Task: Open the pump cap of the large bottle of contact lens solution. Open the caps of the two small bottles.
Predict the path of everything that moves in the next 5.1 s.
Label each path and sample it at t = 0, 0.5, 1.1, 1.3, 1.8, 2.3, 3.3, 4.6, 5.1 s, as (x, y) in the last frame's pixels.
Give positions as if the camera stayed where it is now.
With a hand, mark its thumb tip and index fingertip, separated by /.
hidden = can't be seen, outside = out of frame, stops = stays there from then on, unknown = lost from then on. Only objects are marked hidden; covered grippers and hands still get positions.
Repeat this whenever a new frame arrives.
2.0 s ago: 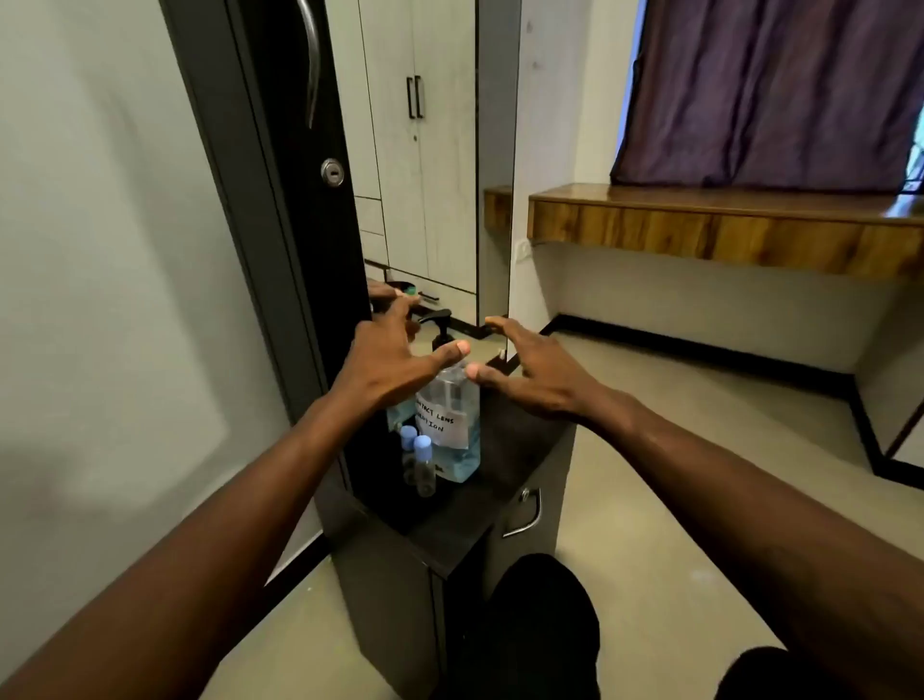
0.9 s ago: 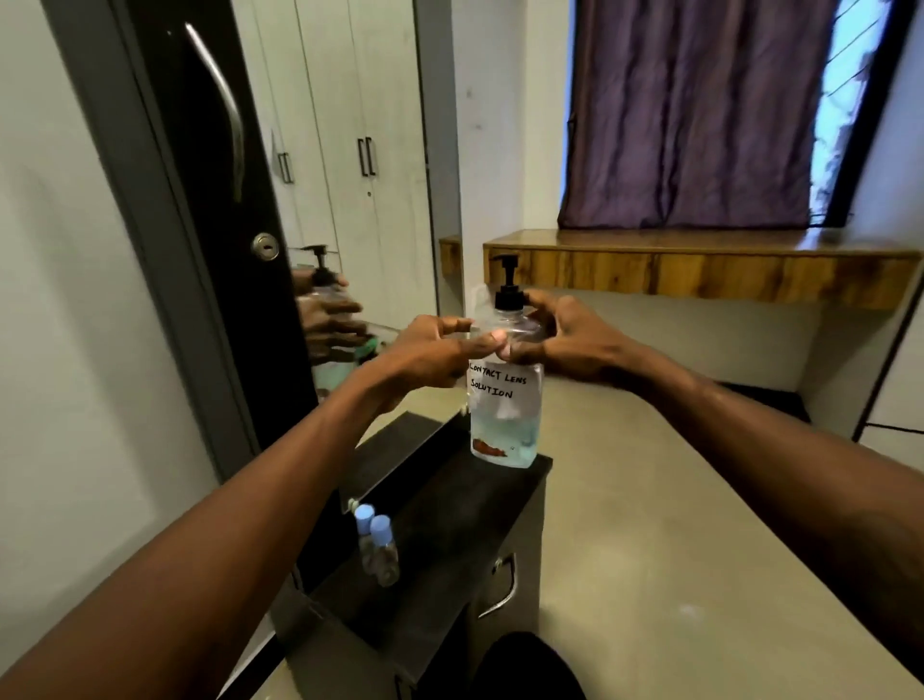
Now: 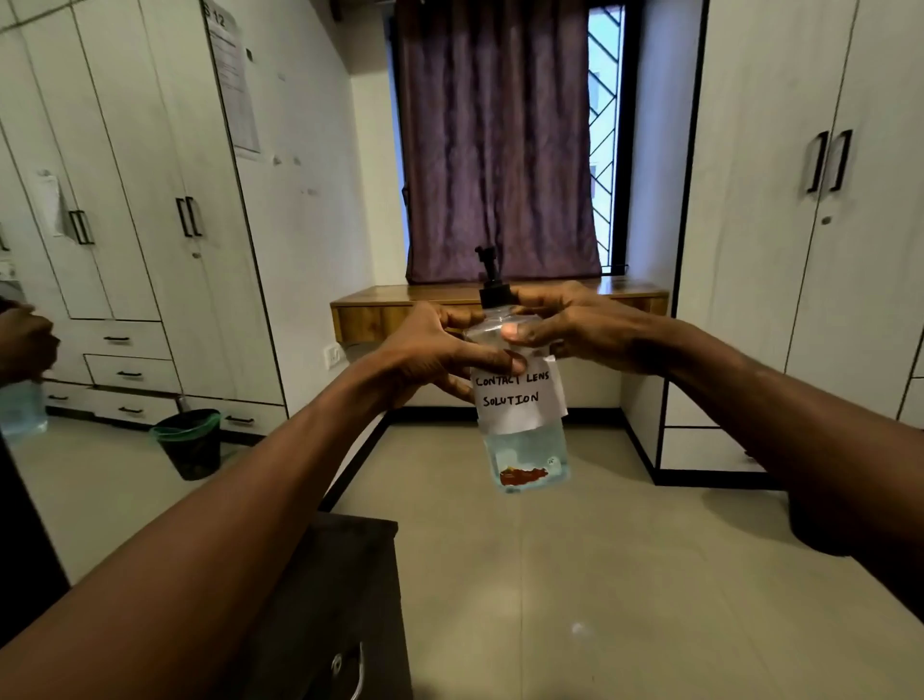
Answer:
large labelled clear solution bottle: (518, 401) (510, 411) (456, 417) (446, 422) (416, 431) (393, 440) (250, 521) (224, 545) (224, 545)
black pump cap with tube: (494, 281) (499, 276) (462, 302) (447, 304) (414, 307) (395, 318) (300, 474) hidden (281, 654)
left hand: (508, 373)/(507, 339) (507, 362)/(507, 340) (471, 384)/(455, 356) (460, 382)/(444, 357) (431, 395)/(411, 363) (408, 405)/(392, 373) (287, 483)/(247, 460) (209, 551)/(167, 524) (160, 625)/(139, 561)
right hand: (506, 329)/(488, 323) (468, 300)/(523, 321) (441, 332)/(459, 313) (433, 322)/(456, 272) (381, 333)/(419, 279) (365, 346)/(385, 303) (308, 497)/(287, 477) (225, 636)/(205, 606) (130, 678)/(148, 651)

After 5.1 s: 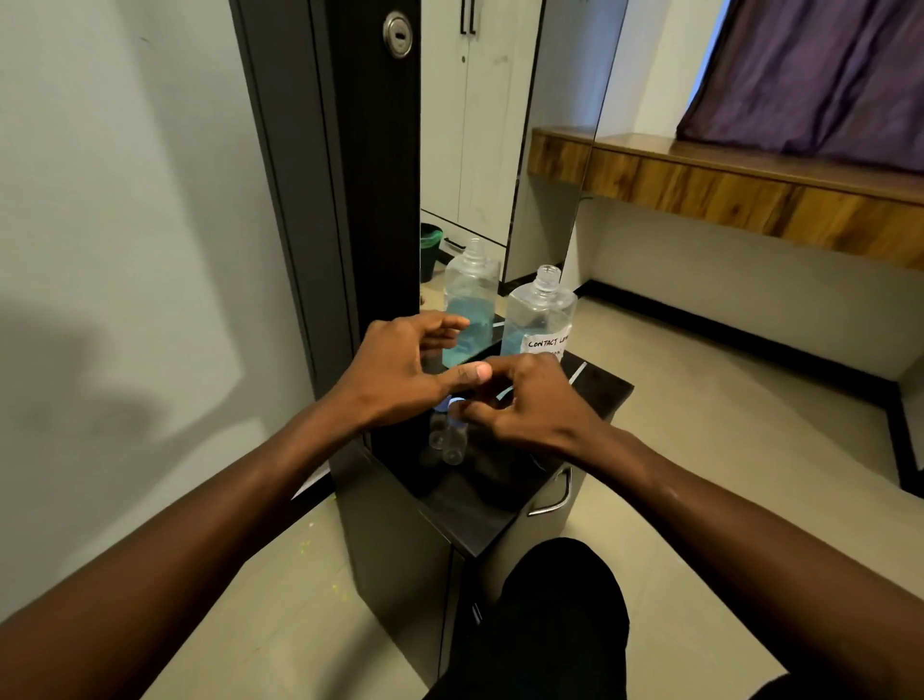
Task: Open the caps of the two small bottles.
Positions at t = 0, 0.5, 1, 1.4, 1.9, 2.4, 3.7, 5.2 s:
small clear bottle: (455, 440) (475, 423) (623, 263) (747, 228) (734, 253) (635, 289) (471, 456) hidden
small clear bottle: (437, 430) (437, 430) (437, 430) (437, 430) (437, 430) (437, 430) (437, 430) (804, 259)
small blue cap: (458, 406) (486, 388) (655, 215) (798, 167) (791, 209) (721, 224) (493, 439) (493, 439)
small blue cap: (440, 404) (440, 404) (440, 404) (440, 404) (440, 404) (440, 404) (440, 404) (862, 218)
left hand: (487, 375)/(466, 317) (483, 421)/(458, 338) (668, 283)/(633, 241) (798, 231)/(757, 198) (781, 249)/(753, 227) (658, 304)/(650, 290) (466, 456)/(443, 434) (825, 269)/(804, 240)
right hand: (455, 403)/(460, 390) (479, 398)/(477, 382) (654, 214)/(649, 209) (799, 169)/(780, 168) (794, 167)/(783, 200) (728, 242)/(709, 202) (504, 414)/(483, 395) (857, 219)/(840, 212)

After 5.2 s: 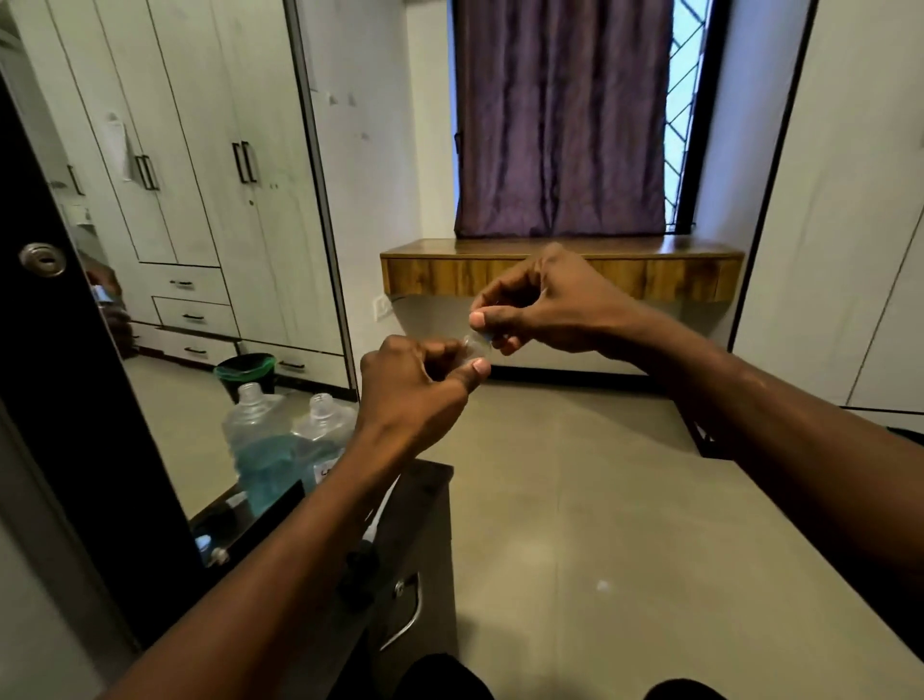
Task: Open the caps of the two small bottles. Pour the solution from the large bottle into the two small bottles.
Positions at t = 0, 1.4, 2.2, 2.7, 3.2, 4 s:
large labelled clear solution bottle: (326, 440) (326, 440) (326, 440) (326, 440) (325, 472) (342, 427)
small clear bottle: (471, 354) (220, 556) (235, 603) stops
small blue cap: (487, 320) (291, 498) (272, 569) stops
left hand: (481, 359)/(468, 339) (233, 569)/(216, 534) (247, 626)/(232, 589) (238, 536)/(214, 511) (333, 449)/(286, 414) (333, 414)/(319, 372)
right hand: (482, 323)/(477, 318) (288, 509)/(282, 489) (282, 575)/(270, 570) (272, 540)/(268, 519) (343, 430)/(350, 391) (341, 423)/(350, 358)

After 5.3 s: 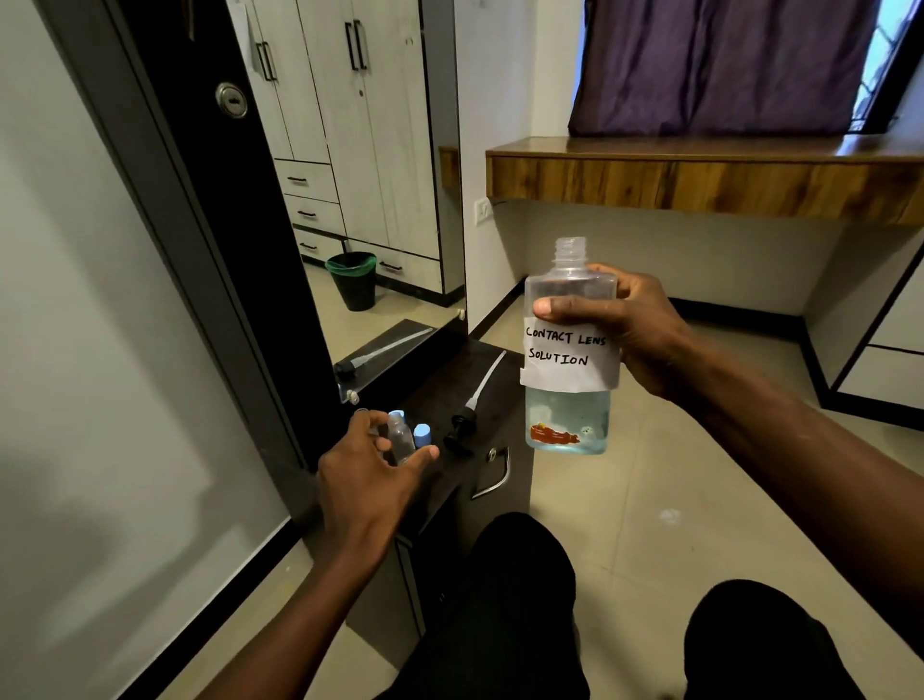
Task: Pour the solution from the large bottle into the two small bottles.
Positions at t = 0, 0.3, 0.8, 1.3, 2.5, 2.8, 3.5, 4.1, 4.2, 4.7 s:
large labelled clear solution bottle: (570, 354) (565, 360) (557, 366) (639, 318) (673, 282) (673, 288) (667, 291) (655, 298) stops
small clear bottle: (401, 440) (403, 438) (405, 436) (515, 325) (559, 323) (560, 331) (554, 340) (547, 343) stops
left hand: (438, 446)/(390, 421) (436, 434)/(398, 426) (433, 438)/(398, 418) (538, 328)/(519, 291) (587, 329)/(559, 282) (589, 338)/(564, 288) (583, 345)/(558, 298) (576, 351)/(551, 303) (574, 352)/(550, 304) (568, 353)/(547, 307)
right hand: (551, 315)/(551, 278) (546, 324)/(547, 287) (535, 334)/(541, 288) (576, 323)/(596, 245) (619, 323)/(609, 237) (627, 329)/(611, 245) (627, 332)/(602, 253) (617, 339)/(595, 256) (615, 337)/(593, 257) (612, 339)/(588, 258)

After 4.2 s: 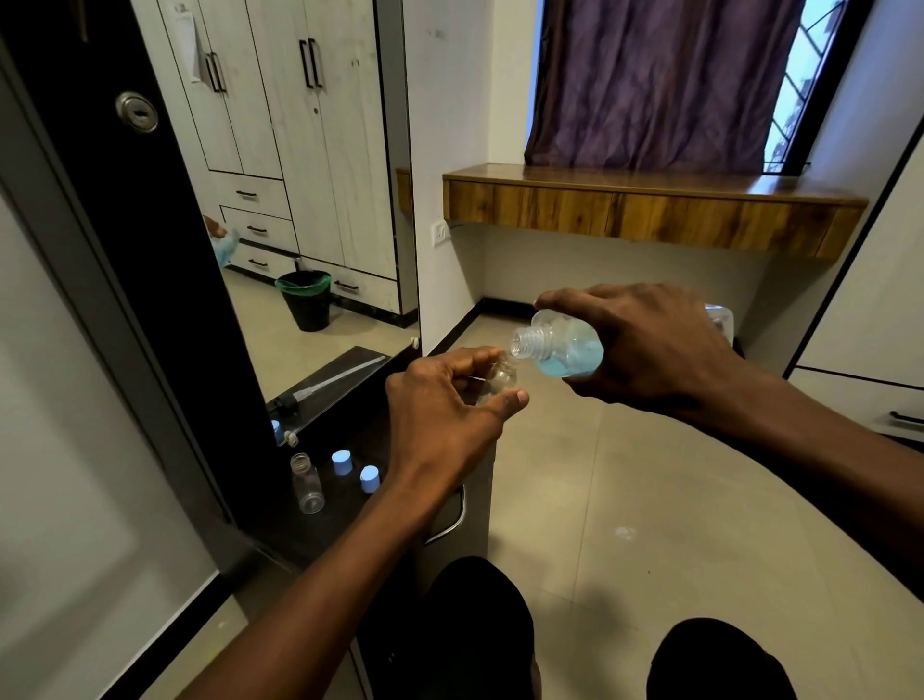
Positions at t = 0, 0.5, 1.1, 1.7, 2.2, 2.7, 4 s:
large labelled clear solution bottle: (606, 339) (602, 339) (599, 338) (596, 337) (591, 338) (544, 365) (466, 391)
small clear bottle: (498, 382) (495, 383) (491, 384) (488, 384) (484, 385) (449, 397) (347, 495)
left hand: (527, 394)/(502, 343) (521, 395)/(498, 346) (519, 396)/(494, 346) (516, 393)/(488, 344) (511, 394)/(483, 347) (468, 408)/(441, 368) (291, 484)/(263, 462)
right hand: (569, 376)/(545, 293) (566, 378)/(540, 295) (561, 376)/(536, 295) (558, 375)/(533, 293) (552, 377)/(526, 298) (488, 378)/(505, 296) (420, 373)/(457, 304)

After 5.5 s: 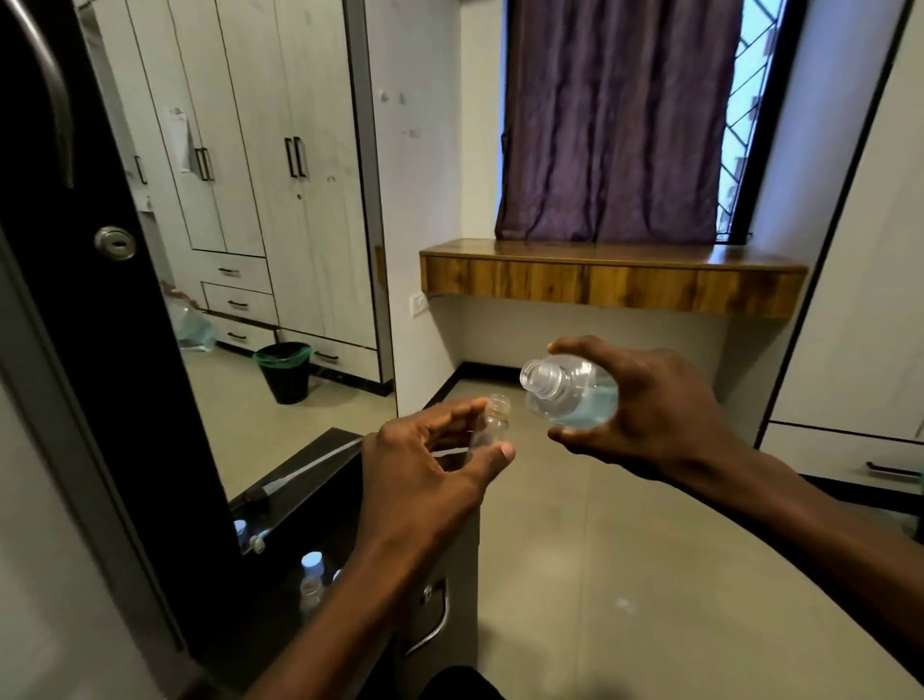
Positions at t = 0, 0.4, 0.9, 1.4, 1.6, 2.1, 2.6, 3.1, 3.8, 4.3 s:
large labelled clear solution bottle: (599, 397) (628, 401) (634, 404) (632, 407) (632, 406) (625, 408) (621, 406) (618, 406) stops
small clear bottle: (491, 426) (530, 428) (532, 439) (528, 448) (527, 450) (522, 454) (518, 455) (516, 456) stops
left hand: (515, 451)/(495, 397) (553, 452)/(533, 400) (559, 459)/(534, 407) (552, 465)/(531, 413) (552, 467)/(527, 416) (547, 471)/(522, 418) (542, 470)/(515, 421) stops
right hand: (555, 440)/(557, 348) (590, 442)/(586, 352) (599, 446)/(587, 354) (612, 449)/(586, 358) (613, 449)/(585, 358) (609, 455)/(575, 362) (608, 454)/(570, 364) (605, 453)/(567, 362) stops

